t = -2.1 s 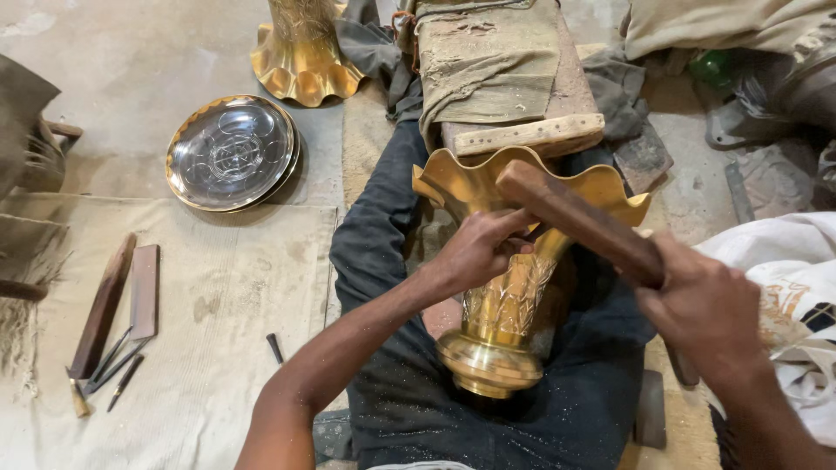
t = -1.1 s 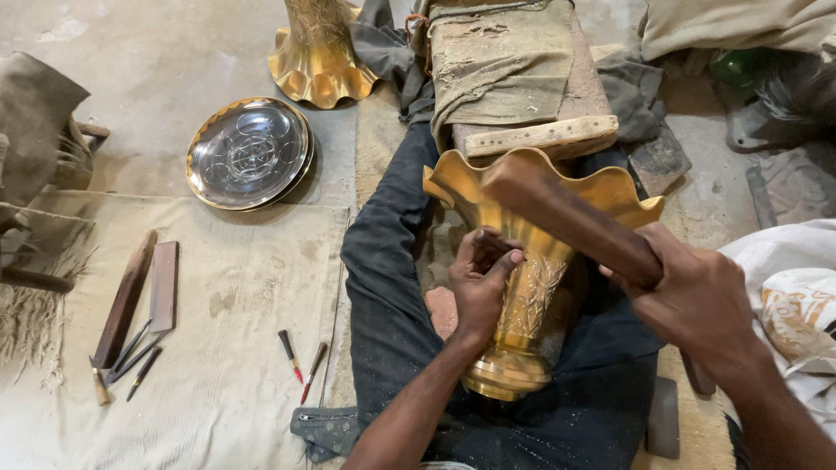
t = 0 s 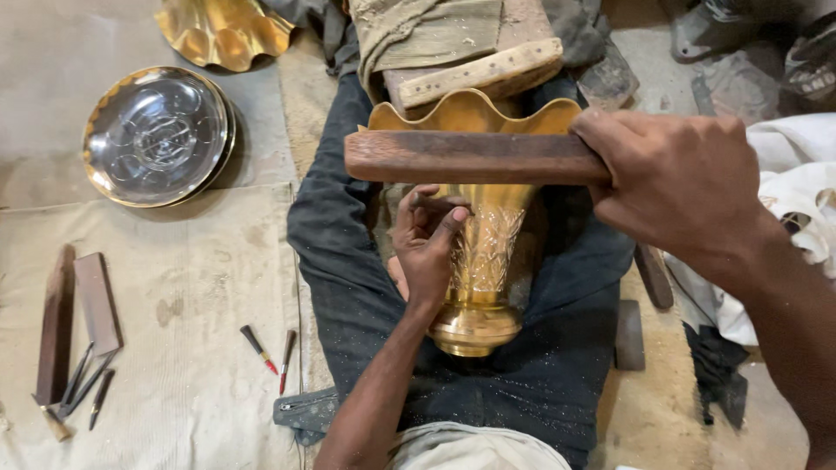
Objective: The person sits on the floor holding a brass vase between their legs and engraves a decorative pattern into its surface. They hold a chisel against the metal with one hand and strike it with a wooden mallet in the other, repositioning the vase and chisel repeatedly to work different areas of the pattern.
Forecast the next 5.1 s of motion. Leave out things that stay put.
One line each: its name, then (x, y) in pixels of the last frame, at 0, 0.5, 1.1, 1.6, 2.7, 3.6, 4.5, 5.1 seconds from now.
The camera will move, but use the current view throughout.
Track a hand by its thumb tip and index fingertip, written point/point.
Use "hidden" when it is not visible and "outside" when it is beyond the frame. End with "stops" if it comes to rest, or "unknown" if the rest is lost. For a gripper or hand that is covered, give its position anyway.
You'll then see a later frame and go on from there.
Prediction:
dark wooden mallet stick: (522, 159) (502, 173) (482, 168) (505, 162) (500, 170) (498, 173) (501, 180) (582, 180)
small dark metal chisel: (444, 202) (445, 212) (444, 207) (442, 204) (450, 208) (452, 212) (403, 204) (369, 199)
left hand: (463, 210)/(439, 186) (467, 207)/(455, 188) (470, 208)/(450, 185) (465, 208)/(451, 192) (471, 210)/(455, 193) (473, 213)/(459, 196) (475, 212)/(461, 199) (397, 205)/(364, 175)
right hand: (580, 164)/(585, 133) (542, 162)/(543, 141) (556, 173)/(554, 151) (568, 167)/(560, 142) (570, 180)/(569, 153) (579, 186)/(568, 145) (586, 195)/(583, 157) (633, 163)/(634, 143)

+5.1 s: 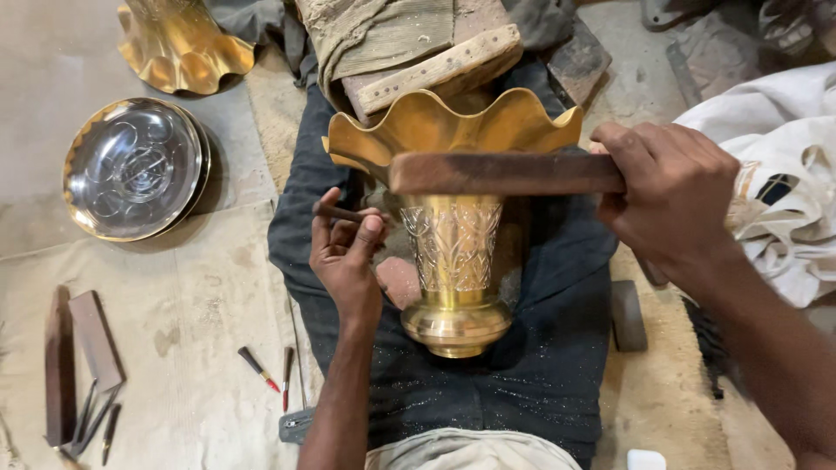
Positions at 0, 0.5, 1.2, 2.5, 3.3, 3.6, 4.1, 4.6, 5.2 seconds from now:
dark wooden mallet stick: (549, 174) (596, 177) (572, 228) (568, 231) (627, 274) (568, 281) (609, 288) (612, 294) (587, 286)
small dark metal chisel: (344, 214) (406, 213) (495, 239) (492, 220) (519, 237) (516, 237) (519, 236) (514, 242) (513, 242)
left hand: (371, 218)/(336, 191) (426, 231)/(403, 188) (484, 255)/(515, 223) (485, 230)/(514, 211) (501, 247)/(536, 229) (500, 252)/(534, 229) (496, 242)/(539, 226) (492, 247)/(530, 231) (493, 246)/(528, 232)
right hand: (596, 151)/(594, 131) (546, 230)/(563, 219) (566, 270)/(588, 263) (573, 289)/(593, 269) (570, 335)/(573, 319) (564, 347)/(565, 353) (575, 351)/(570, 355) (558, 354)/(556, 355) (565, 346)/(566, 343)

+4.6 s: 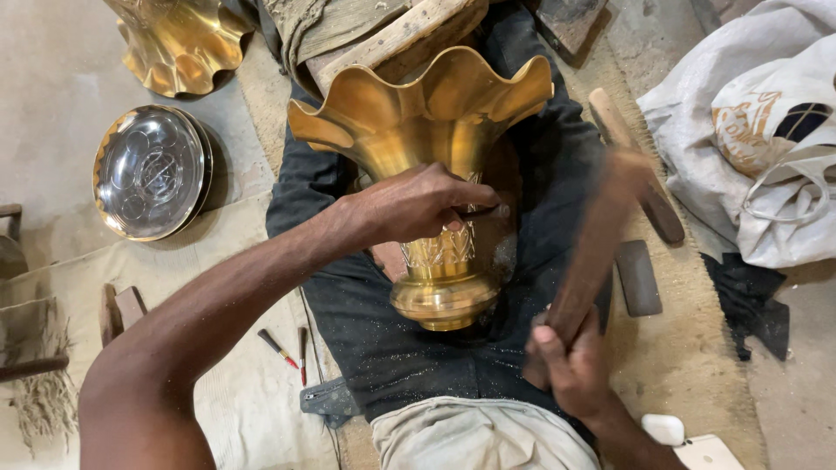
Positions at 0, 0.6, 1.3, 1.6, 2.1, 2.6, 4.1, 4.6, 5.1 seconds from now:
dark wooden mallet stick: (590, 258) (564, 252) (578, 249) (576, 239) (601, 209) (548, 230) (567, 134) (505, 161) (491, 165)
small dark metal chisel: (483, 213) (483, 213) (477, 217) (475, 191) (480, 193) (476, 196) (441, 190) (436, 200) (436, 202)
left hand: (462, 220)/(499, 200) (464, 219)/(497, 201) (449, 217)/(488, 209) (455, 205)/(485, 185) (463, 203)/(495, 181) (461, 205)/(487, 183) (445, 203)/(442, 169) (441, 208)/(432, 167) (441, 207)/(434, 178)
right hand: (533, 322)/(538, 323) (539, 314)/(546, 311) (534, 317)/(540, 323) (548, 321)/(553, 305) (558, 292)/(574, 268) (557, 296)/(575, 288) (562, 203)/(587, 167) (564, 160)/(558, 144) (548, 167)/(540, 149)

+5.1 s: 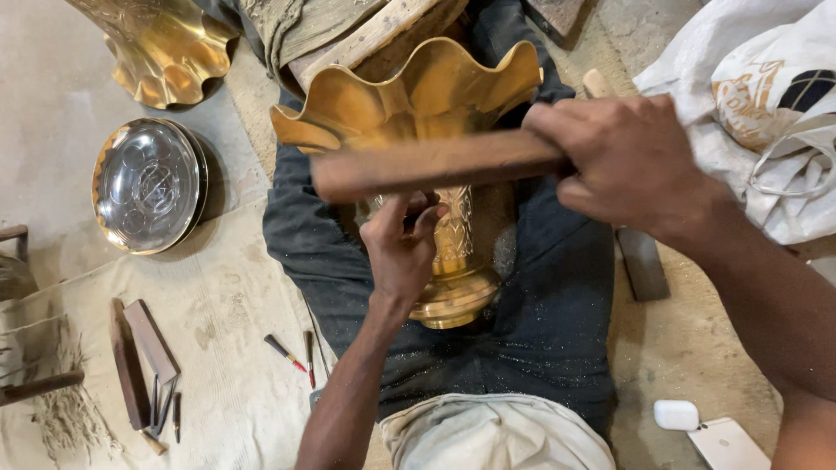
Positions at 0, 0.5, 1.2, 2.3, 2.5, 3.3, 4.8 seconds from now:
dark wooden mallet stick: (483, 157) (490, 154) (486, 169) (474, 151) (480, 161) (545, 239) (539, 250)
small dark metal chisel: (430, 198) (426, 200) (427, 207) (427, 202) (427, 203) (467, 216) (463, 221)
left hand: (435, 203)/(425, 174) (439, 208)/(421, 178) (435, 212)/(421, 187) (429, 217)/(424, 184) (434, 220)/(426, 193) (446, 225)/(480, 199) (450, 232)/(485, 215)
right hand: (542, 155)/(533, 137) (550, 151)/(539, 133) (553, 167)/(537, 143) (548, 174)/(536, 151) (558, 181)/(545, 151) (548, 304)/(568, 279) (547, 316)/(564, 308)

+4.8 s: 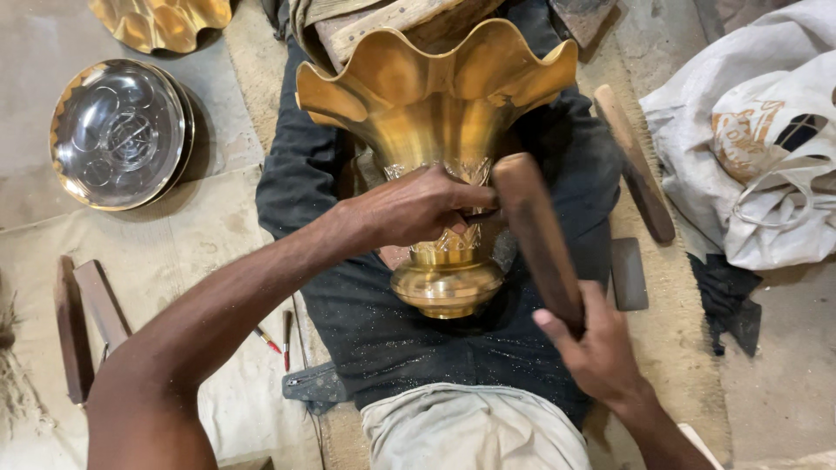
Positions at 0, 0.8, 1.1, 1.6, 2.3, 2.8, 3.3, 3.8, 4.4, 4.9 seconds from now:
dark wooden mallet stick: (545, 251) (600, 249) (606, 257) (574, 245) (545, 233) (588, 229) (637, 236) (629, 231) (573, 214) (577, 209)
small dark metal chisel: (481, 213) (482, 216) (484, 216) (474, 218) (469, 218) (473, 222) (472, 221) (461, 227) (419, 209) (430, 225)
left hand: (467, 222)/(505, 209) (470, 223)/(505, 209) (465, 223)/(501, 205) (456, 223)/(491, 205) (456, 222)/(487, 210) (454, 231)/(490, 212) (455, 229)/(487, 214) (454, 235)/(486, 215) (428, 232)/(428, 190) (450, 248)/(438, 217)
right hand: (549, 315)/(561, 308) (555, 315)/(571, 305) (560, 321)/(581, 300) (563, 304)/(591, 287) (560, 283)/(581, 269) (586, 270)/(614, 239) (596, 272)/(615, 259) (595, 263)/(618, 245) (550, 265)/(573, 249) (558, 260)/(581, 240)

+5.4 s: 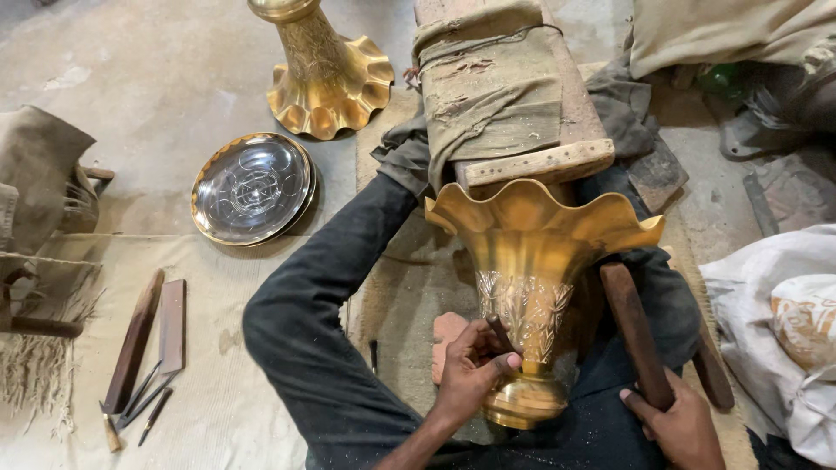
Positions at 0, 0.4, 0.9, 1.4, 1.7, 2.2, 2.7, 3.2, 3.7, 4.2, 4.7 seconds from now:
dark wooden mallet stick: (639, 342) (638, 341) (641, 340) (656, 332) (671, 312) (651, 262) (592, 211) (678, 210) (697, 192) (680, 183) (637, 178)
small dark metal chisel: (502, 336) (505, 333) (500, 340) (478, 279) (491, 273) (468, 264) (444, 278) (432, 318) (439, 317) (438, 321) (433, 313)
left hand: (518, 357)/(509, 329) (518, 356)/(510, 328) (512, 358)/(505, 337) (495, 299)/(483, 267) (508, 296)/(496, 261) (488, 287)/(474, 251) (468, 295)/(448, 264) (455, 328)/(429, 303) (461, 323)/(433, 301) (460, 322)/(431, 302) (454, 318)/(425, 300)
right hand: (613, 384)/(635, 377) (613, 385)/(632, 378) (620, 385)/(636, 384) (623, 386)/(656, 358) (628, 358)/(655, 342) (614, 319)/(637, 300) (607, 257)/(630, 230) (623, 229)/(640, 200) (635, 225)/(642, 204) (625, 221)/(637, 206) (592, 209)/(615, 186)

